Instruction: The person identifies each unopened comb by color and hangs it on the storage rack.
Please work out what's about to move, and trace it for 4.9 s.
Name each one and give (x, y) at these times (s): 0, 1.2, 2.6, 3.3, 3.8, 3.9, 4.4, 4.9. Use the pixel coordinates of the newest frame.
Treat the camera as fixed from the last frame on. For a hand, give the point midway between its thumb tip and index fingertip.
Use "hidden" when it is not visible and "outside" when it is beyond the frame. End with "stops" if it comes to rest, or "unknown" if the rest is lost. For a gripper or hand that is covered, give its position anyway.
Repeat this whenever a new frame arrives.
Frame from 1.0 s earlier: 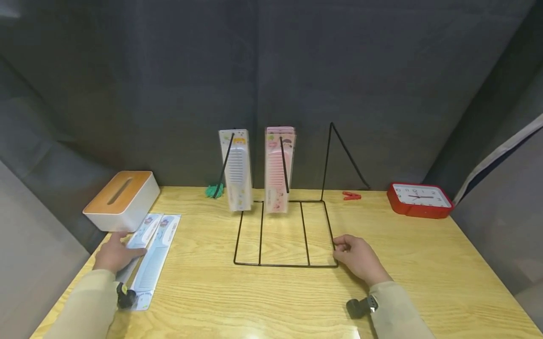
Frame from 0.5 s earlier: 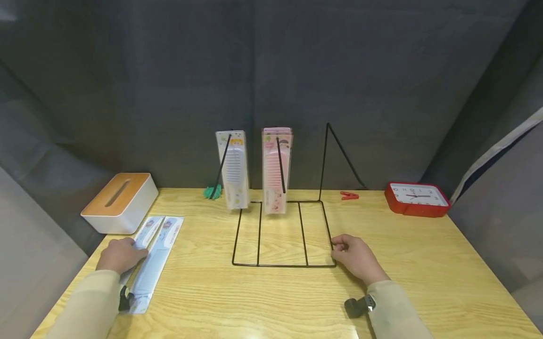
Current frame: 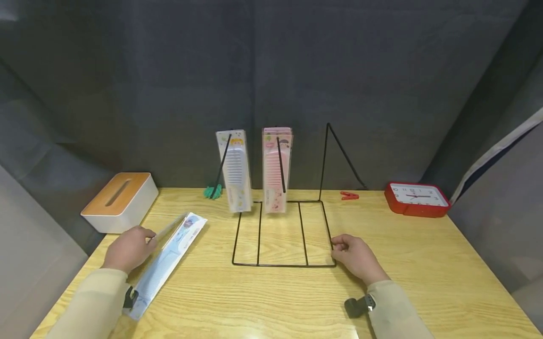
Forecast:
blue comb in clear package: (157, 238) (158, 228) (211, 249) (216, 247) (217, 242) (217, 239) (220, 227) (225, 210)
left hand: (166, 239) (161, 234) (207, 256) (213, 254) (217, 248) (217, 246) (219, 236) (225, 219)

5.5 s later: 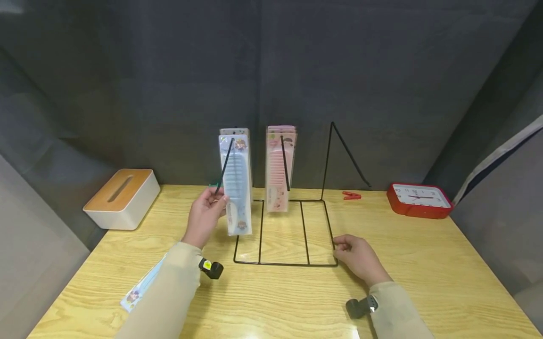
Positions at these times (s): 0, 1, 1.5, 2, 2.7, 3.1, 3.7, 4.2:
blue comb in clear package: (237, 185) (237, 170) stops
left hand: (236, 194) (234, 183) (229, 196) (212, 231) (172, 264) (156, 277) (153, 292) (143, 280)

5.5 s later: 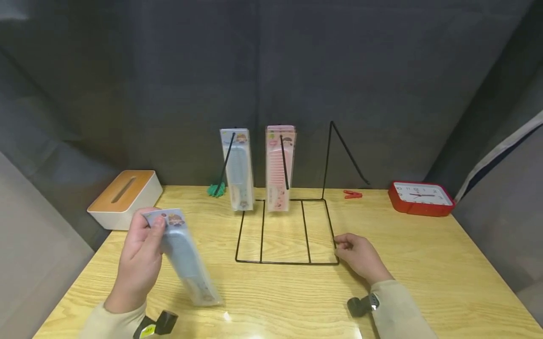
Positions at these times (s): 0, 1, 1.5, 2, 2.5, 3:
blue comb in clear package: (185, 259) (219, 242) (224, 238) (233, 204) (233, 182) hidden
left hand: (174, 219) (218, 196) (223, 194) (228, 175) (235, 150) unknown

